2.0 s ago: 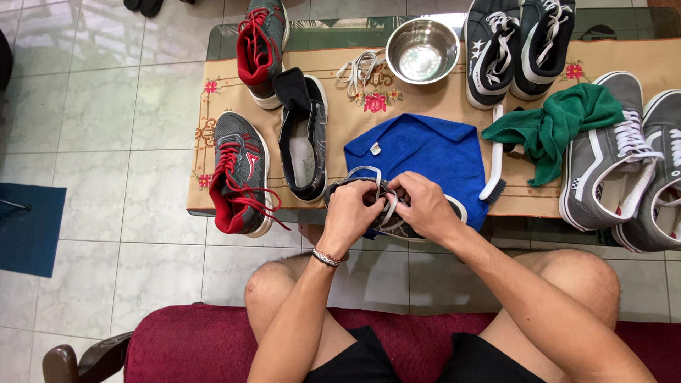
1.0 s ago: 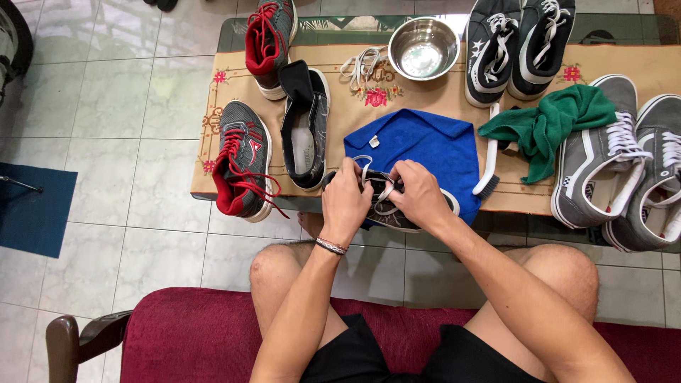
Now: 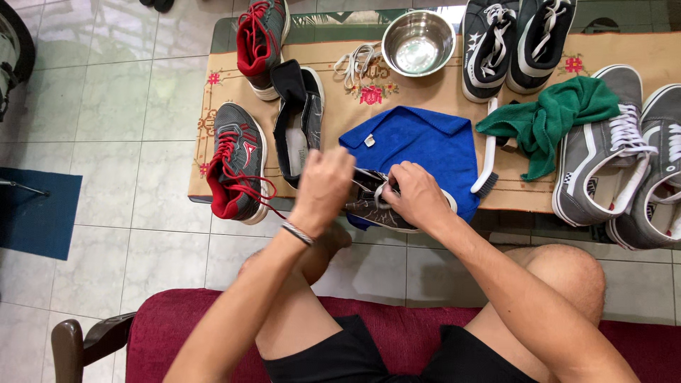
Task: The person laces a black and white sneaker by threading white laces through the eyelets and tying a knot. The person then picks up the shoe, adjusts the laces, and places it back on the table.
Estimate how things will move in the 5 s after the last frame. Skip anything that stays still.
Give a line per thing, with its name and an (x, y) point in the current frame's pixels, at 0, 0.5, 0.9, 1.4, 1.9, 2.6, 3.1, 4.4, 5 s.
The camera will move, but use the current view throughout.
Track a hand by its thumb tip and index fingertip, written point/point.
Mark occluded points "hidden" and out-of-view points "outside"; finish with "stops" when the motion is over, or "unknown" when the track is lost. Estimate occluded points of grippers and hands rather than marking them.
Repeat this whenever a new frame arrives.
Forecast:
white shoelace: (378, 193) (360, 177) (358, 180) (366, 191) (373, 194) (381, 197) (380, 197) (353, 175) (370, 183)
left hand: (349, 167)/(349, 168) (277, 143)/(271, 140) (254, 148)/(250, 147) (340, 205)/(341, 186) (367, 211)/(360, 178) (354, 205)/(360, 179) (354, 196)/(359, 190) (363, 193)/(355, 193) (357, 194)/(354, 192)
right hand: (386, 186)/(394, 186) (401, 190)/(392, 187) (397, 191)/(391, 187) (400, 189)/(388, 187) (400, 188)/(390, 187) (406, 183)/(395, 182) (403, 184)/(396, 184) (356, 179)/(353, 183) (375, 140)/(362, 143)

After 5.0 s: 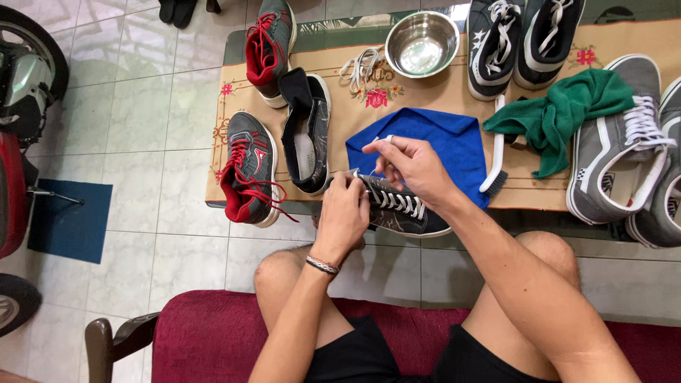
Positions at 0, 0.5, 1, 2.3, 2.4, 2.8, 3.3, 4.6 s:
white shoelace: (376, 185) (386, 193) (388, 186) (392, 184) (397, 189) (399, 202) (394, 199) (390, 198)
left hand: (365, 196)/(362, 194) (361, 241)/(356, 249) (376, 221)/(367, 202) (395, 187)/(404, 186) (403, 206)/(409, 192) (418, 244)/(417, 219) (364, 197)/(364, 193) (374, 197)/(373, 191)
right hand: (378, 143)/(366, 146) (405, 132)/(396, 129) (398, 137)/(382, 127) (385, 146)/(377, 141) (389, 151)/(377, 147) (393, 176)/(387, 175) (387, 186)/(383, 181) (381, 185)/(380, 179)

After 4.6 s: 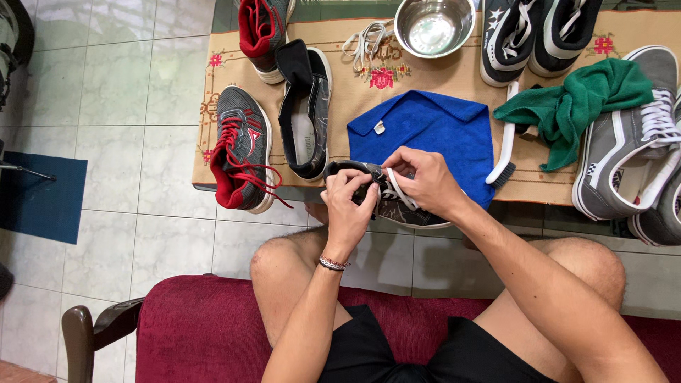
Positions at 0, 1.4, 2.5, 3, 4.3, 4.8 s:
white shoelace: (394, 188) (390, 190) (385, 190) (384, 189) (375, 171) (374, 175)
left hand: (376, 186)/(375, 180) (376, 185)/(377, 179) (375, 179)/(377, 178) (374, 180)/(376, 182) (289, 170)/(288, 172) (281, 162)/(278, 161)

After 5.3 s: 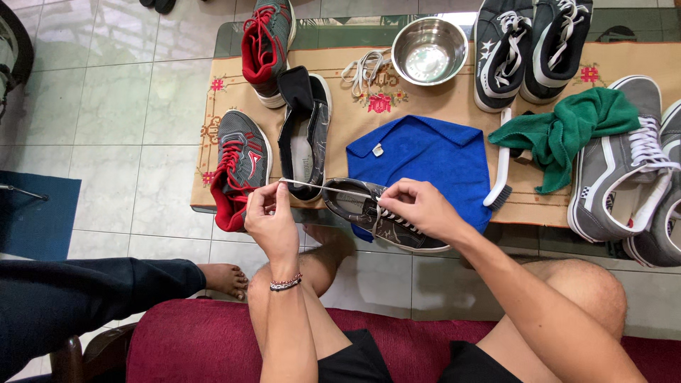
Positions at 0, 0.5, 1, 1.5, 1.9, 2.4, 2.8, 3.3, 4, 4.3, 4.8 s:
black and white patterned sneaker: (390, 216) (390, 215) (390, 215) (387, 216) (391, 213) (402, 196) (387, 170) (386, 170) (390, 167) stops
white shoelace: (375, 200) (374, 202) (378, 209) (379, 207) (378, 209) (387, 192) (388, 167) (390, 171) (401, 167) stops
left hand: (282, 185)/(279, 185) (272, 184)/(273, 184) (314, 192)/(299, 172) (366, 202)/(367, 202) (369, 219)/(374, 209) (374, 203)/(379, 195) (376, 190)/(382, 177) (390, 196)/(386, 187) (377, 191)/(379, 187) (377, 191)/(380, 187) (380, 199)/(387, 186)
right hand: (386, 205)/(386, 207) (386, 226)/(384, 191) (383, 221)/(382, 194) (393, 204)/(386, 199) (381, 224)/(383, 222) (391, 203)/(397, 202) (389, 187)/(391, 186) (409, 198)/(414, 197) (491, 156)/(496, 158) (501, 153)/(505, 156) (415, 185)/(419, 181)

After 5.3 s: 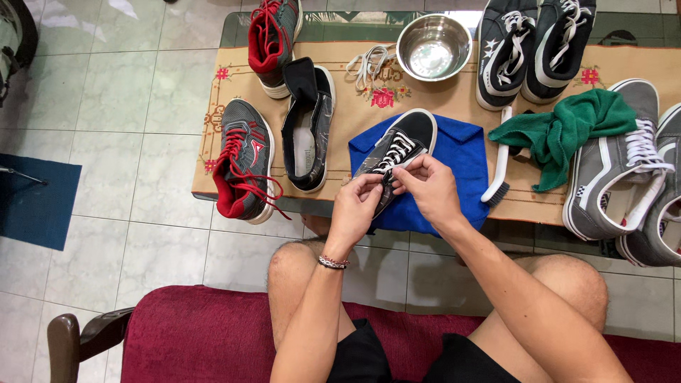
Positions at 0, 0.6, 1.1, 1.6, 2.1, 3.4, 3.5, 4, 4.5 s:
black and white patterned sneaker: (394, 163) (395, 161) (394, 161) (392, 162) (391, 169) (393, 167) (395, 166) (398, 173) (397, 178)
left hand: (380, 187)/(386, 175) (380, 187)/(384, 175) (380, 185)/(383, 180) (370, 192)/(368, 196) (341, 206)/(341, 208) (367, 202)/(364, 195) (365, 194)/(362, 180) (377, 188)/(370, 169) (373, 198)/(372, 166)
right hand: (394, 169)/(399, 171) (388, 171)/(397, 176) (385, 178)/(391, 178) (376, 191)/(388, 189) (385, 190)/(393, 195) (384, 193)/(393, 189) (388, 191)/(396, 190) (399, 199)/(416, 171) (418, 194)/(413, 165)

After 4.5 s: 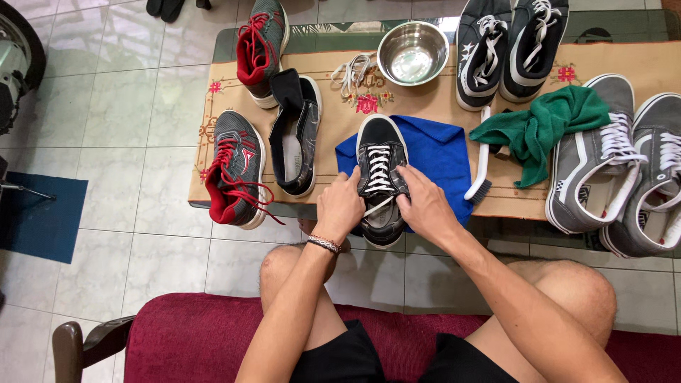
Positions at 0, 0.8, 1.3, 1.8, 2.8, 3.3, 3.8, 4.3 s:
left hand: (359, 200)/(357, 169) (373, 222)/(357, 192) (371, 210)/(369, 219) (383, 220)/(383, 224) (378, 197)/(379, 197) (374, 197)/(374, 192) (378, 208)/(378, 205) (373, 173)/(382, 167)
right hand: (402, 194)/(396, 166) (392, 204)/(392, 169) (392, 204)/(393, 170) (393, 205)/(392, 172) (410, 190)/(410, 155) (395, 185)/(390, 173) (382, 163)/(383, 159) (379, 172)/(378, 159)

